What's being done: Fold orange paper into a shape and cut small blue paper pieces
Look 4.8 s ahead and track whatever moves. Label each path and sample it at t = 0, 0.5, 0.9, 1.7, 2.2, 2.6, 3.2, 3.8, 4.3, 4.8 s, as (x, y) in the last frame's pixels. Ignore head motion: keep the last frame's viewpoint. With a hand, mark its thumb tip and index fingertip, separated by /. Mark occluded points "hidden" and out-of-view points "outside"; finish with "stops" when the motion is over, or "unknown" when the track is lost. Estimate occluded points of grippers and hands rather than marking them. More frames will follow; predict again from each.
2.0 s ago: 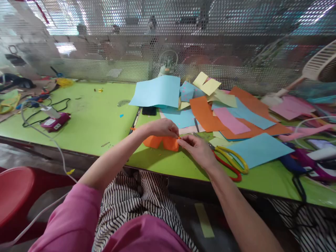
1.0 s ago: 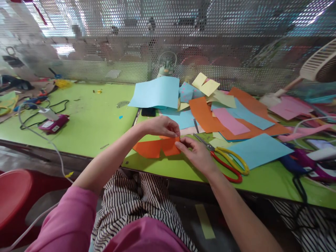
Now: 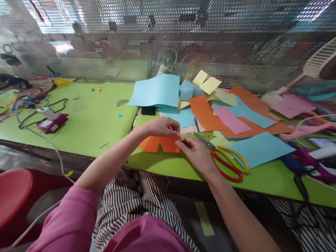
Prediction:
orange folded paper glasses: (160, 143) (161, 144) (162, 141) (154, 144) (156, 119) (165, 119) (164, 160) (163, 152) (163, 150) (163, 153)
left hand: (178, 136)/(176, 137) (179, 137)/(176, 137) (170, 122)/(170, 124) (136, 130)/(136, 128) (147, 115)/(148, 119) (150, 128)/(157, 125) (153, 175)/(160, 172) (152, 176)/(158, 170) (152, 177)/(164, 169) (163, 179)/(167, 170)
right hand: (175, 141)/(177, 146) (177, 142)/(177, 147) (180, 141)/(179, 143) (147, 134)/(149, 137) (160, 115)/(161, 116) (178, 128)/(171, 124) (181, 176)/(171, 174) (177, 167)/(174, 169) (172, 159)/(176, 163) (168, 176)/(170, 168)

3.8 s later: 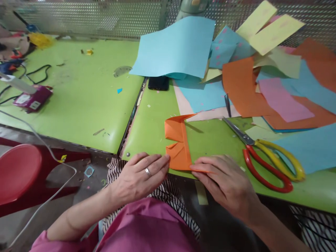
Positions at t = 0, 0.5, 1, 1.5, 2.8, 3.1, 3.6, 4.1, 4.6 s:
orange folded paper glasses: (178, 144) (178, 142) (178, 147) (200, 164) (206, 176) (200, 174) (195, 148) (196, 122) (192, 124)
left hand: (161, 173)/(169, 167) (161, 173)/(178, 168) (176, 182)/(183, 170) (180, 162)/(186, 161) (185, 170)/(188, 166) (183, 152)/(180, 152) (185, 126)/(173, 131) (170, 109)/(164, 114) (167, 108)/(165, 113)
right hand: (197, 168)/(192, 169) (190, 156)/(195, 162) (184, 178)/(187, 168) (207, 165)/(219, 167) (199, 168)/(200, 173) (192, 156)/(193, 144) (180, 127)/(187, 133) (240, 114)/(228, 111) (220, 116)/(218, 115)

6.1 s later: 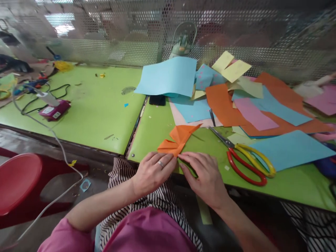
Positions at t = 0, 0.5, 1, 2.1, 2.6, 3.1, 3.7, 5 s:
orange folded paper glasses: (177, 140) (172, 139) (171, 141) (169, 141) (169, 141) (167, 139) (168, 136) (178, 129)
left hand: (174, 164)/(178, 158) (159, 154)/(167, 149) (159, 161)/(163, 156) (161, 156)/(160, 157) (160, 155)/(158, 158) (167, 169)/(170, 156) (173, 173)/(175, 153) (150, 125)/(148, 114)
right hand: (181, 162)/(178, 156) (175, 159)/(178, 159) (180, 160)/(176, 159) (177, 156)/(179, 158) (176, 154)/(180, 157) (176, 155)/(173, 153) (179, 154)/(175, 148) (197, 118)/(192, 115)

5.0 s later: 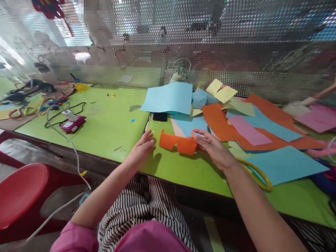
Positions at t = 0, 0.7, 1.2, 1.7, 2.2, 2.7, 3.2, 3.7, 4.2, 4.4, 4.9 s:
left hand: (153, 139)/(152, 129) (162, 132)/(166, 129) (161, 131)/(162, 133) (161, 133)/(163, 134) (159, 136)/(161, 137) (159, 134)/(162, 134) (183, 137)/(184, 140) (182, 135)/(185, 136) (154, 114)/(157, 117) (155, 122)/(157, 124) (183, 137)/(182, 138)
right hand: (193, 134)/(190, 131) (195, 137)/(195, 137) (194, 140)/(193, 140) (193, 136)/(190, 136) (194, 135)/(189, 137) (189, 137)/(189, 137) (192, 135)/(193, 136) (190, 138)/(190, 139) (190, 137)/(191, 139) (190, 136)/(190, 139) (188, 138)/(188, 140)

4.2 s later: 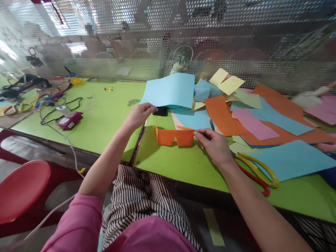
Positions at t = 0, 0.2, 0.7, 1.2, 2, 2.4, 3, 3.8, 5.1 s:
orange folded paper glasses: (175, 137) (175, 137) (178, 140) (181, 138) (178, 149) (179, 149) (180, 148) (180, 149) (188, 149)
left hand: (153, 107)/(156, 111) (154, 116)/(157, 119) (185, 132)/(183, 133) (173, 150)/(175, 147) (171, 160)/(169, 163) (170, 161)/(168, 164) (172, 160)/(169, 162) (170, 165)/(173, 156) (167, 151)/(177, 137)
right hand: (192, 131)/(193, 134) (192, 131)/(192, 134) (189, 133)/(190, 135) (187, 152)/(184, 151) (186, 166)/(186, 168) (183, 163)/(186, 168) (180, 161)/(185, 169) (181, 160)/(186, 169) (194, 159)/(193, 156)

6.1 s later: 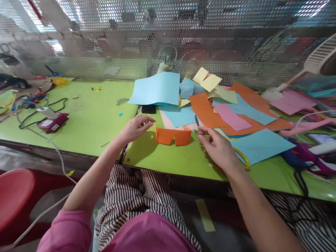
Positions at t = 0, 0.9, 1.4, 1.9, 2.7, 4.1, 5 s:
orange folded paper glasses: (173, 137) (171, 138) (165, 129) stops
scissors with red and yellow handles: (239, 157) (239, 157) (239, 157) (239, 157) (230, 147) (242, 133) (242, 133)
thin dark pen-like tool: (197, 121) (197, 121) (197, 121) (197, 121) (197, 121) (261, 92) (194, 125)
left hand: (151, 123)/(154, 123) (159, 129)/(157, 132) (148, 119)/(150, 117) (143, 152)/(145, 152) (151, 155)/(157, 153) (147, 148)/(150, 150) (149, 140)/(152, 141)
right hand: (198, 134)/(196, 128) (186, 132)/(186, 136) (184, 123)/(183, 118) (287, 153)/(281, 155) (237, 152)/(235, 145) (255, 97)/(257, 98) (190, 126)/(192, 127)

